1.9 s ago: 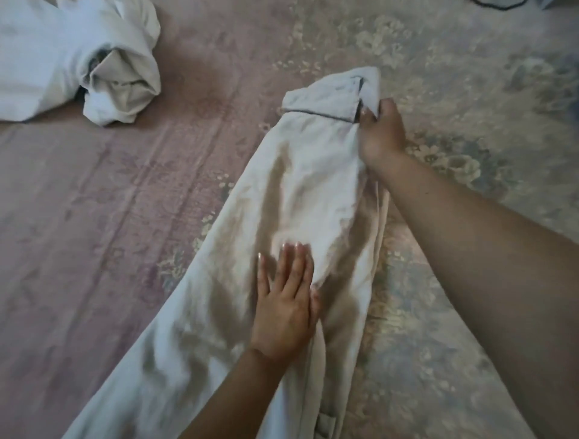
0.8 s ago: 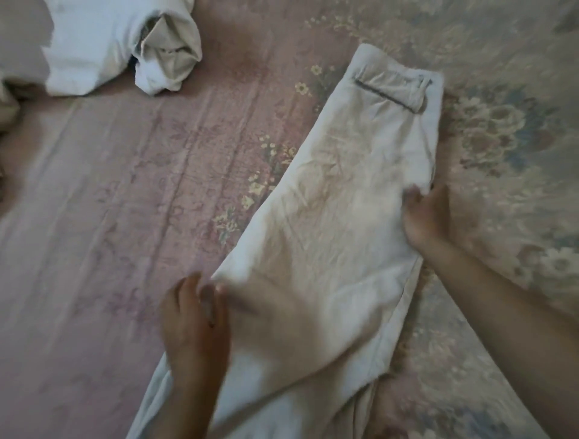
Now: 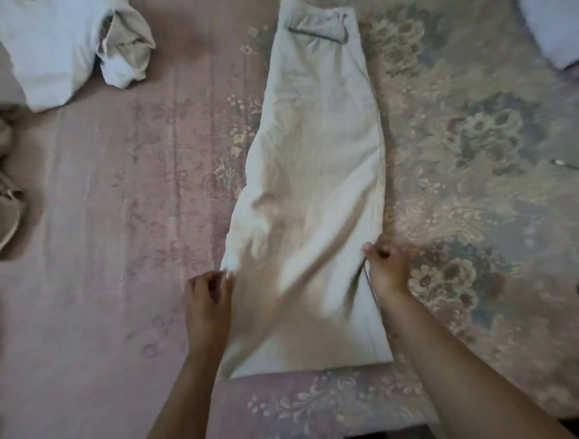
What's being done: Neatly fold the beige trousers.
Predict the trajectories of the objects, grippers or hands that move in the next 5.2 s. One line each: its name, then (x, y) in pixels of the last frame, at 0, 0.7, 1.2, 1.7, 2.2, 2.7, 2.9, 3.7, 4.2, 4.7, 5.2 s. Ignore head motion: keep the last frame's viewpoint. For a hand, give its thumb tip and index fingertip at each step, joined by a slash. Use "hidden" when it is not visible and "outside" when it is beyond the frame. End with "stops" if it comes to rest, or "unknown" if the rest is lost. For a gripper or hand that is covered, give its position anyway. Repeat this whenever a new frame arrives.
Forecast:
beige trousers: (312, 190) (314, 193) (315, 191) (316, 199) (316, 203) (312, 204) (312, 207) (315, 271) (313, 303) (317, 299) (315, 246)
left hand: (228, 268)/(229, 280) (223, 222)/(227, 230) (229, 344)/(224, 351) (216, 343)/(218, 345) (216, 334)/(211, 349) (224, 351)/(219, 354) (235, 347)/(231, 344) outside outside outside (202, 272)/(204, 276)
right hand: (371, 242)/(371, 251) (384, 259)/(380, 281) (383, 342)/(380, 359) (379, 352)/(369, 351) (381, 342)/(378, 353) (373, 344)/(367, 346) (370, 346)/(367, 345) (437, 438)/(437, 431) outside outside (404, 294)/(393, 295)

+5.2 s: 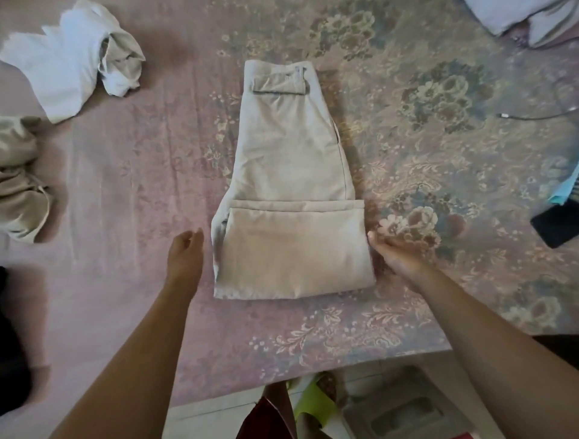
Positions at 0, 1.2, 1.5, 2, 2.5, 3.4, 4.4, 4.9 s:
beige trousers: (291, 204) (289, 183) (289, 185) (290, 178) (287, 181) (274, 189) (275, 191) (278, 198)
left hand: (200, 229)/(202, 236) (225, 224)/(220, 235) (231, 236)/(221, 242) (234, 201)/(213, 188) (262, 286)/(256, 246) (164, 172)/(205, 181) (233, 249)/(231, 252) (217, 261)/(219, 263)
right hand: (366, 230)/(363, 238) (354, 205)/(352, 208) (348, 223)/(353, 229) (347, 183)/(350, 183) (331, 280)/(323, 240) (352, 137)/(346, 156) (344, 206)/(352, 208) (363, 213)/(361, 221)

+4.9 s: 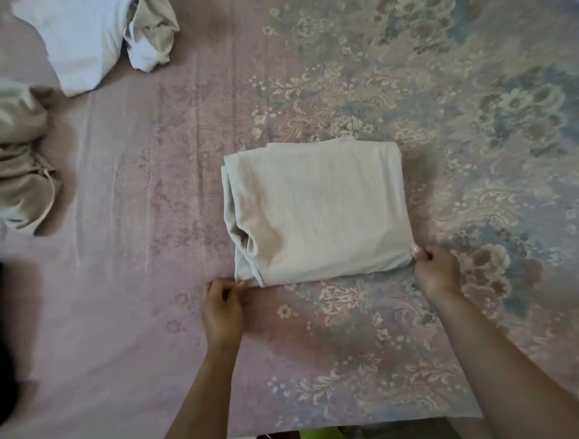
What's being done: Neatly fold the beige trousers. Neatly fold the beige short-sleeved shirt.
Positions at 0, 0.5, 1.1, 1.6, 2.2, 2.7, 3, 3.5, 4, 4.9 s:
beige trousers: (318, 212) (315, 207) (315, 204) (322, 219) hidden hidden outside outside outside outside
left hand: (239, 279)/(241, 284) (294, 232)/(289, 204) (288, 252)/(300, 225) (257, 236)/(293, 194) unknown
right hand: (420, 243)/(414, 252) (338, 219)/(341, 188) (352, 255)/(344, 226) (388, 221)/(341, 189) unknown

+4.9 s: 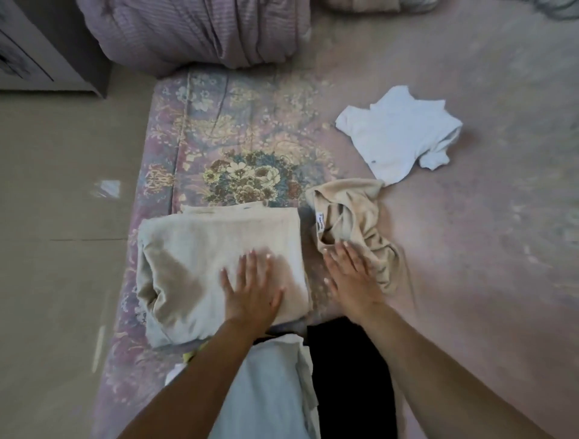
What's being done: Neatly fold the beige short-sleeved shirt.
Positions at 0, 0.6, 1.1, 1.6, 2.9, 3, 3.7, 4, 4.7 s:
beige short-sleeved shirt: (355, 226) (372, 227) outside hidden hidden hidden hidden hidden hidden
left hand: (282, 290)/(267, 269) (410, 236)/(398, 238) outside unknown
right hand: (332, 274)/(329, 244) (455, 265)/(442, 235) outside unknown

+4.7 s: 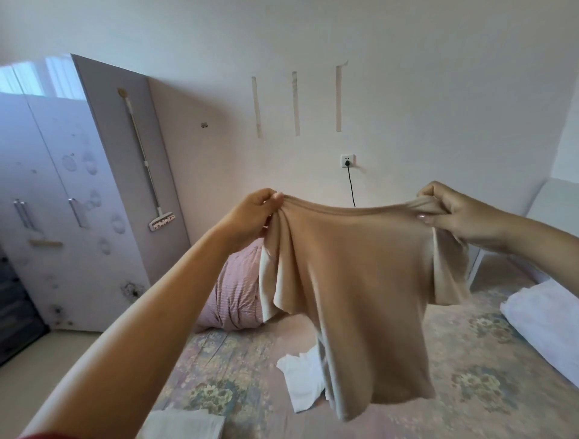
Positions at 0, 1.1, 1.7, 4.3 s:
beige short-sleeved shirt: (366, 294) (383, 285) (358, 294) outside
left hand: (281, 193)/(284, 205) (267, 205)/(271, 207) (273, 186)/(271, 190) (370, 419)/(361, 426)
right hand: (418, 218)/(416, 209) (446, 163)/(452, 191) (456, 194)/(480, 207) (470, 430)/(475, 437)

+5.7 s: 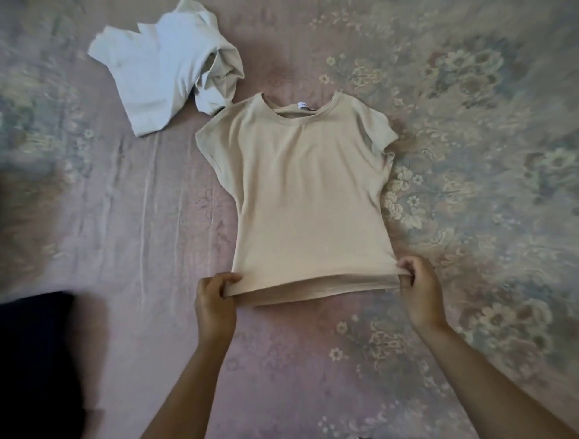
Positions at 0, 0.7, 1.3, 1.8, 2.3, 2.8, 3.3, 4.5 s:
beige short-sleeved shirt: (308, 199) (302, 271) (302, 271) (297, 270) (306, 265) (306, 264) (308, 218) (320, 208)
left hand: (219, 299)/(236, 277) (220, 385)/(236, 352) (234, 388)/(259, 359) (365, 356)/(366, 313) (270, 393)/(274, 352) (244, 371)/(254, 366) (208, 172)/(221, 186) (263, 165)/(248, 162)
right hand: (404, 278)/(396, 267) (402, 367)/(388, 367) (404, 383)/(397, 376) (400, 192)/(407, 199) (358, 343)/(346, 302) (377, 334)/(372, 332) (364, 194)/(370, 197) (333, 240)/(343, 224)

